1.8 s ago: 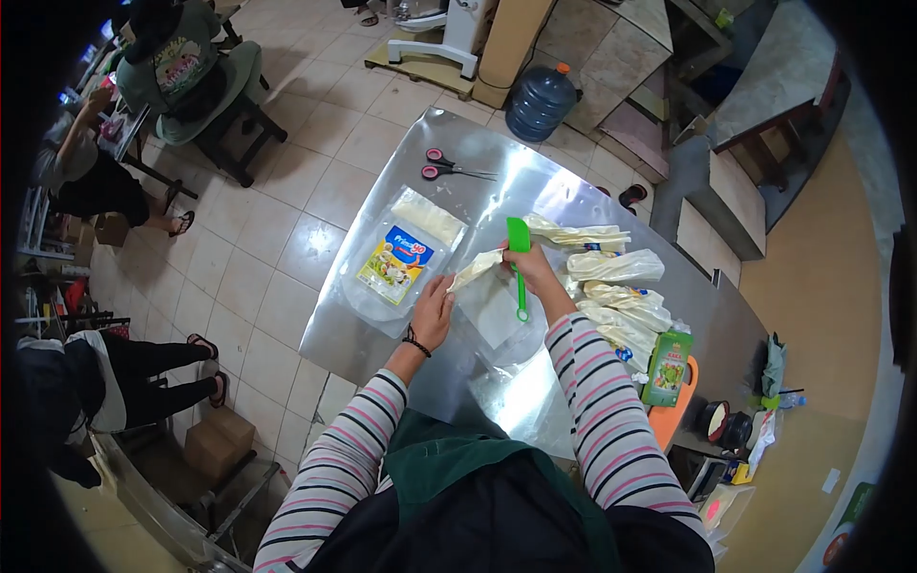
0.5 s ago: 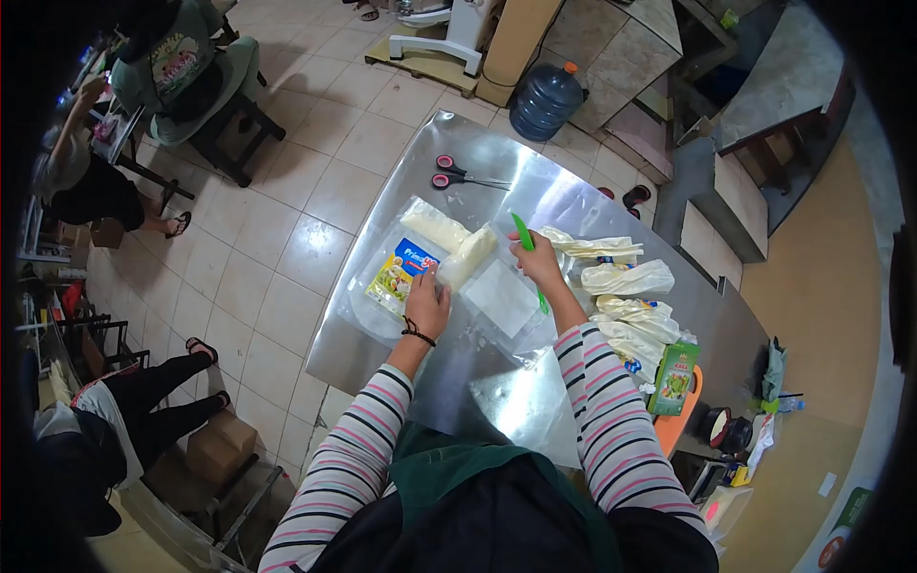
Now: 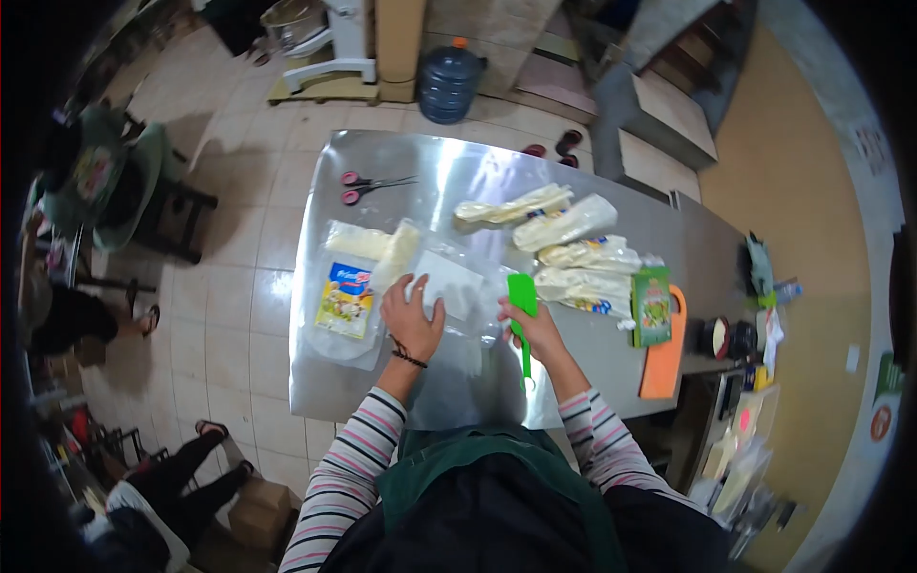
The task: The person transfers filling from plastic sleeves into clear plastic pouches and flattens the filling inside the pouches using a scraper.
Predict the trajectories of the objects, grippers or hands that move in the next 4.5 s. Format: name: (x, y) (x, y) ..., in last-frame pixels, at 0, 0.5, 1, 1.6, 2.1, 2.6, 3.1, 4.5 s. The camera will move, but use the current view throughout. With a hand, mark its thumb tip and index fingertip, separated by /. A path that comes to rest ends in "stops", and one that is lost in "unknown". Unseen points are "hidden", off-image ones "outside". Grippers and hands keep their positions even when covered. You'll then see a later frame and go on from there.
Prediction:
green plastic spatula: (524, 318) (614, 389) (669, 366) (603, 544) outside outside (700, 423) (559, 368)
clear pouch with cream filling: (566, 225) (580, 226) (659, 350) outside outside outside (647, 432) (553, 361)
left hand: (434, 300)/(420, 275) (540, 250)/(541, 224) (664, 386)/(650, 354) outside outside outside (635, 484)/(647, 476) (555, 412)/(546, 391)
right hand: (504, 309)/(499, 303) (599, 383)/(598, 373) (646, 396)/(665, 344) (575, 560)/(563, 569) outside outside (675, 433)/(681, 433) (555, 377)/(550, 342)

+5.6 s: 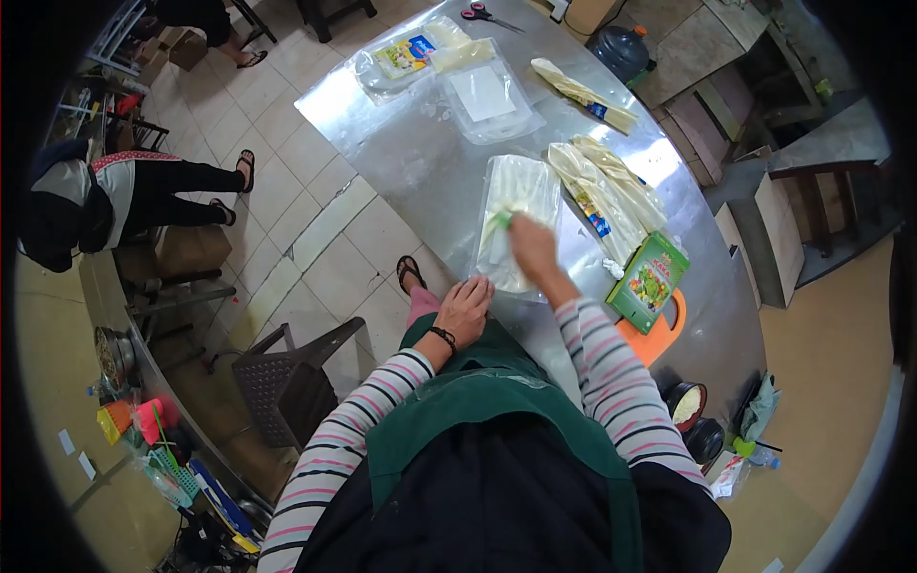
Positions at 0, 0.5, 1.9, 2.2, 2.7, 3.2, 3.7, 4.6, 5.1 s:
green plastic spatula: (509, 228) (489, 246) (545, 240) (528, 296) (576, 246) (555, 248) (522, 243) (538, 210) (563, 203)
clear pouch with cream filling: (517, 222) (520, 221) (521, 216) (525, 217) (518, 214) (509, 220) (507, 224) (507, 228) (453, 207)
left hand: (482, 312)/(492, 286) (479, 311)/(490, 288) (486, 307)/(496, 288) (512, 257)/(504, 231) unknown
right hand: (513, 231)/(514, 231) (487, 249)/(493, 249) (542, 246)/(547, 247) (527, 277)/(530, 278) (563, 238)/(560, 236) (536, 245)/(533, 242) (505, 244)/(502, 239) (527, 219)/(520, 209) (554, 207)/(559, 199)

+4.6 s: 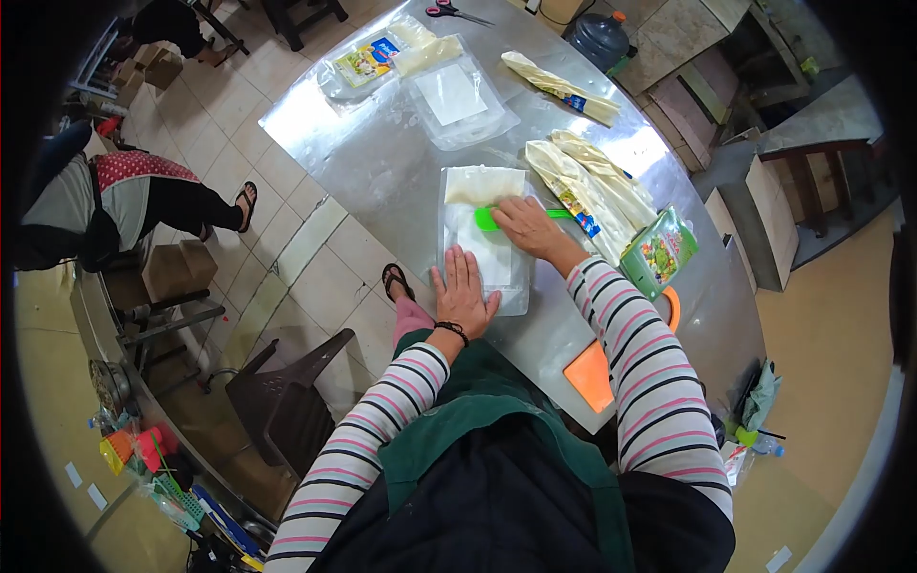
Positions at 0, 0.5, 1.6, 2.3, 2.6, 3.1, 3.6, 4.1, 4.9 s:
green plastic spatula: (516, 216) (543, 210) (624, 289) (608, 298) stops
clear pouch with cream filling: (484, 238) (426, 221) (372, 151) stops
clear pouch with cream filling: (573, 198) (573, 198) (564, 228) (554, 206) (526, 202) (551, 211) (572, 205) (621, 195) (639, 205)
right hand: (505, 227)/(497, 216) (533, 213)/(538, 204) (620, 293)/(636, 279) (516, 271)/(539, 236) (509, 283)/(521, 245) (576, 268)/(567, 241) (589, 253)/(583, 239) (632, 272)/(639, 266) (636, 267)/(651, 226)

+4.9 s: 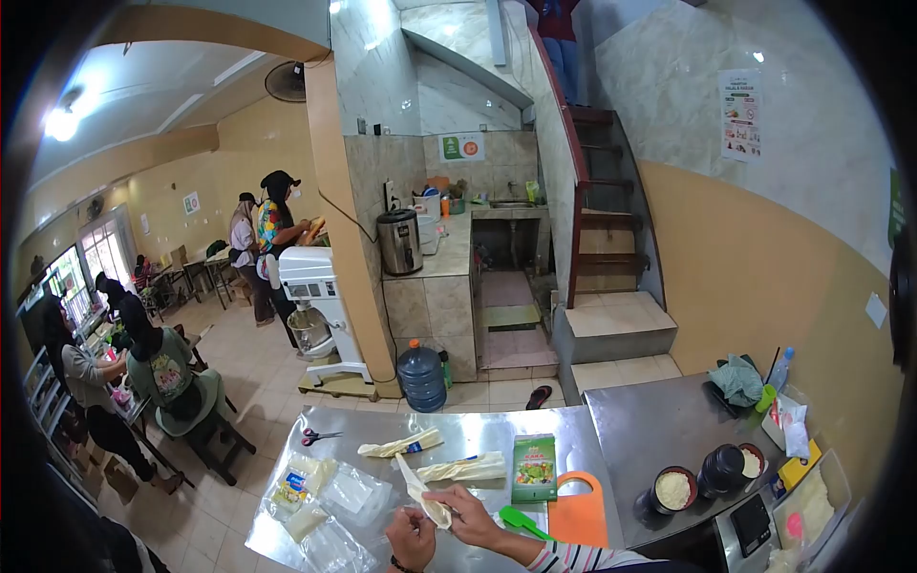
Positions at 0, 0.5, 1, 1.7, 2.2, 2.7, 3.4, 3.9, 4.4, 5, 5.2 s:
green plastic spatula: (527, 524) (527, 524) (527, 524) (527, 524) (527, 524) (527, 524) (527, 524) (527, 524) (527, 524) (442, 554) outside
clear pouch with cream filling: (420, 491) (429, 493) (411, 485) (363, 497) (321, 499) (370, 492) (413, 547) (424, 536) stops
left hand: (423, 517)/(419, 518) (421, 524)/(413, 523) (407, 527)/(411, 503) (378, 527)/(362, 513) (332, 517)/(329, 514) (352, 523)/(360, 519) (386, 557)/(391, 558) outside/(430, 569) outside outside outside
right hand: (447, 512)/(425, 495) (454, 516)/(435, 515) (464, 493)/(453, 480) (432, 519)/(422, 521) (419, 530)/(403, 523) (397, 502)/(404, 494) (438, 547)/(444, 541) outside/(441, 549) (479, 547)/(480, 526) (450, 559)/(444, 552) outside

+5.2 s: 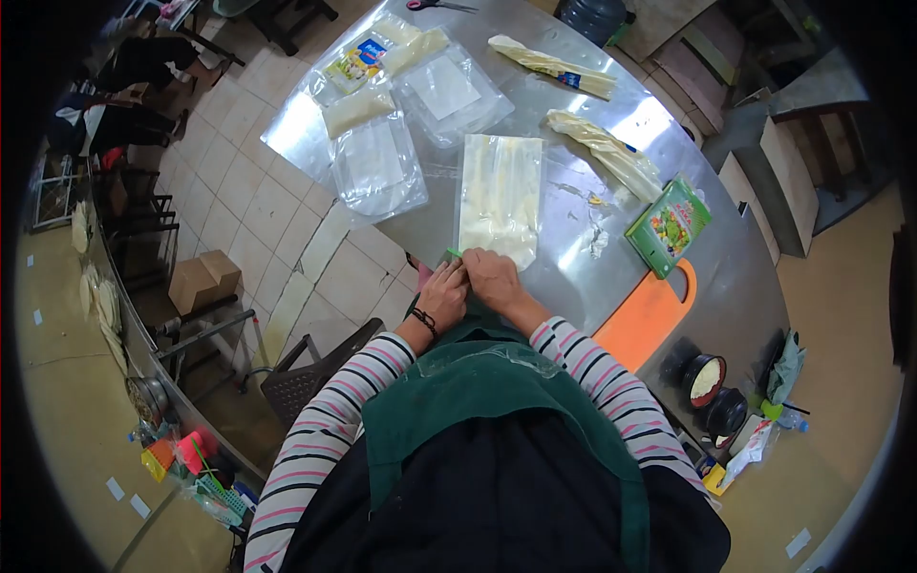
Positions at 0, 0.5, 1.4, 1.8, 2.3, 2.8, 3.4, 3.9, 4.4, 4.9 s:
green plastic spatula: (461, 259) (494, 215) (484, 249) (522, 219) (525, 210) (530, 243) (544, 209) (512, 210) (503, 231) (499, 179)
right hand: (468, 268)/(468, 261) (484, 227)/(484, 223) (489, 254)/(493, 257) (525, 229)/(528, 228) (533, 222)/(532, 220) (536, 253)/(536, 250) (535, 203)/(530, 201) (491, 207)/(489, 205) (487, 237)/(484, 232) (481, 184)/(477, 179)

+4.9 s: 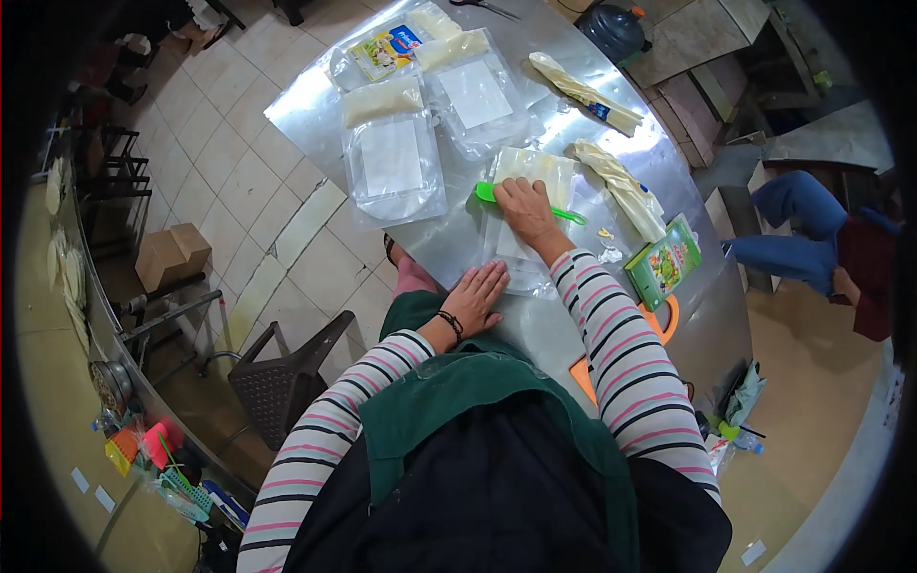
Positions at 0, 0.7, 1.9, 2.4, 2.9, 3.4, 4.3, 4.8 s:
green plastic spatula: (523, 202) (553, 204) (576, 233) (517, 94) (607, 160) (560, 229) (636, 315) (659, 347)
clear pouch with cream filling: (526, 223) (524, 220) (547, 220) (472, 94) (486, 87) (480, 94) stops
crumpled cream pouch with blue label: (620, 189) (620, 189) (620, 189) (620, 189) (628, 193) (575, 171) (606, 213) (612, 257)
right hand: (503, 204)/(500, 199) (538, 209)/(536, 205) (572, 236)/(578, 234) (500, 77)/(505, 74) (594, 158)/(614, 149) (555, 237)/(566, 207) (616, 302)/(625, 284) (664, 318)/(661, 316)

